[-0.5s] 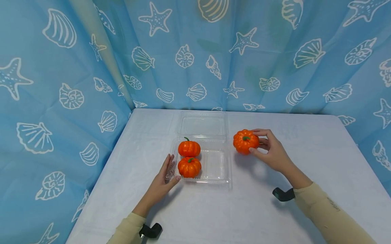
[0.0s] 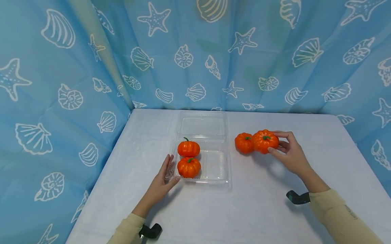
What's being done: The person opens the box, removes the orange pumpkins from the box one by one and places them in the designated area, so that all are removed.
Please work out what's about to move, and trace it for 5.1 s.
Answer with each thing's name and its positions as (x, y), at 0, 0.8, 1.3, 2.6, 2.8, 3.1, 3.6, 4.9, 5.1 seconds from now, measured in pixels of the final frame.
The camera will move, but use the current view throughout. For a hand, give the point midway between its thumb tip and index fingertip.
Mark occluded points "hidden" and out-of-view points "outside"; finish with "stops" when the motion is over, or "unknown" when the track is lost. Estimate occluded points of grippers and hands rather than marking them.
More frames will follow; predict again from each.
right hand: (270, 141) (271, 141) (268, 144) (271, 139) (269, 137) (262, 138) (241, 138) (200, 140) (196, 143)

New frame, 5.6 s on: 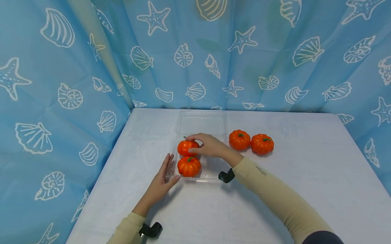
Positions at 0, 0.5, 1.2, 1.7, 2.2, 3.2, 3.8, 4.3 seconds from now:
small orange pumpkin: (188, 148) (189, 148) (189, 148) (190, 146) (194, 143) (211, 141) (221, 141) (232, 144)
right hand: (190, 144) (190, 145) (191, 145) (192, 143) (196, 142) (212, 141) (223, 142) (234, 145)

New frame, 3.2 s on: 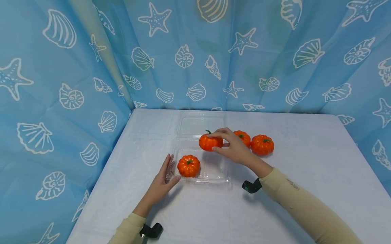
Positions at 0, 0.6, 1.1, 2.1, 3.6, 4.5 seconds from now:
small orange pumpkin: (211, 142) (222, 142) (232, 145) (243, 157) stops
right hand: (212, 142) (223, 142) (234, 146) (245, 160) (245, 163) (228, 148)

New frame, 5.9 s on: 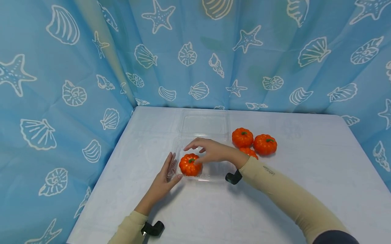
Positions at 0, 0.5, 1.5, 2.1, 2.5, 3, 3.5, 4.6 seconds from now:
small orange pumpkin: (191, 165) (191, 165) (203, 162) (204, 161) (206, 159) (211, 153) (220, 151) (250, 149)
right hand: (193, 155) (192, 162) (204, 159) (204, 159) (206, 157) (212, 151) (221, 148) (249, 146)

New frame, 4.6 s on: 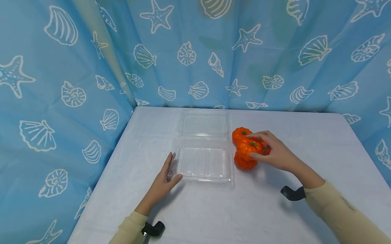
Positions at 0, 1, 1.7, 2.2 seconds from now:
small orange pumpkin: (250, 149) (270, 162) stops
right hand: (249, 145) (270, 157) stops

